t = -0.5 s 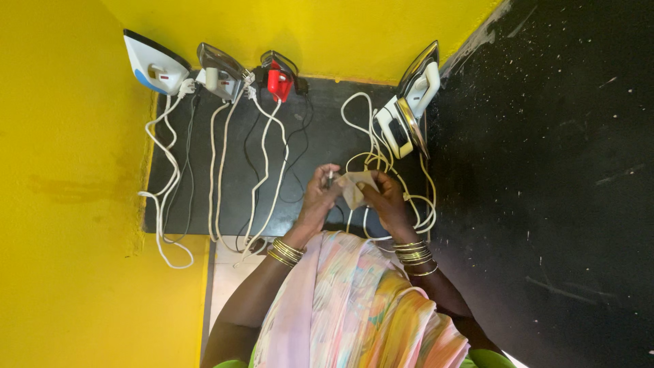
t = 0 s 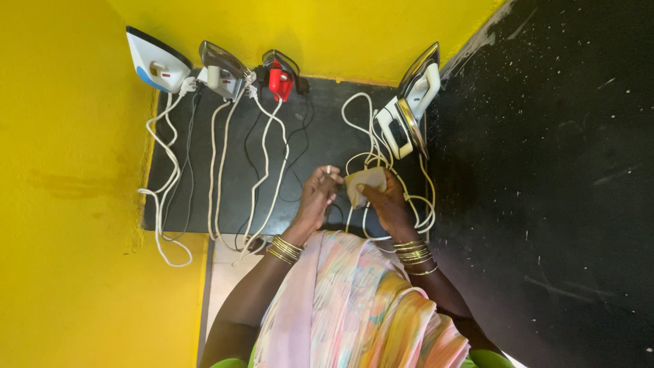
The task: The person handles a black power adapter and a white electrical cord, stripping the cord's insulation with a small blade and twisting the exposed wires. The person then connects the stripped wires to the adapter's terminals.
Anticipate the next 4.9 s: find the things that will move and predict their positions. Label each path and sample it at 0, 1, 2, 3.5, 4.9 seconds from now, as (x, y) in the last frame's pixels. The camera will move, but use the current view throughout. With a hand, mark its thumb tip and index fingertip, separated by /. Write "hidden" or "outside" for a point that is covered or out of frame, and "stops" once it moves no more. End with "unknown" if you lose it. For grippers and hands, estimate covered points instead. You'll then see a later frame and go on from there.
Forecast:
thin black USB cable: (336, 205) (326, 185) (317, 187) (286, 178) (323, 173)
small white wiping cloth: (364, 185) (331, 198) (329, 200) (358, 193) (328, 189)
left hand: (335, 177)/(337, 172) (325, 172)/(331, 165) (306, 161)/(312, 172) (201, 142)/(218, 155) (323, 173)/(332, 176)
right hand: (363, 187)/(368, 174) (333, 194)/(333, 184) (330, 200)/(329, 194) (357, 184)/(358, 192) (333, 194)/(331, 183)

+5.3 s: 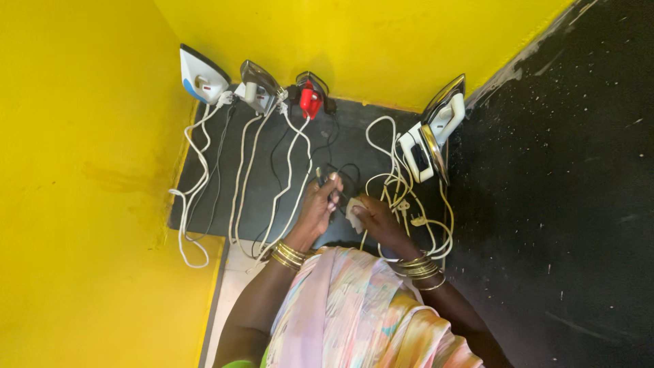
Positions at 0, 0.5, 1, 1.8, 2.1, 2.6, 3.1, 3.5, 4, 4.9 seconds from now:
thin black USB cable: (343, 180) (345, 186) (351, 181) (337, 180) (345, 170) (350, 172) (333, 180) (320, 184) (343, 183) (335, 199)
small white wiping cloth: (355, 213) (364, 202) (397, 190) (380, 179) (372, 179) (350, 194) (352, 207) (373, 212) (353, 198) (348, 199)
left hand: (334, 176)/(337, 186) (355, 200)/(361, 183) (326, 172)/(335, 165) (347, 180)/(335, 178) (347, 170)/(355, 164) (350, 172)/(354, 153) (309, 148)/(318, 154) (256, 136)/(269, 139) (330, 166)/(336, 174) (339, 182)/(349, 183)
right hand: (354, 208)/(353, 213) (367, 194)/(363, 184) (399, 184)/(395, 185) (397, 172)/(389, 165) (379, 176)/(371, 168) (353, 187)/(347, 178) (352, 198)/(347, 195) (374, 207)/(371, 206) (355, 194)/(353, 184) (353, 195)/(350, 188)

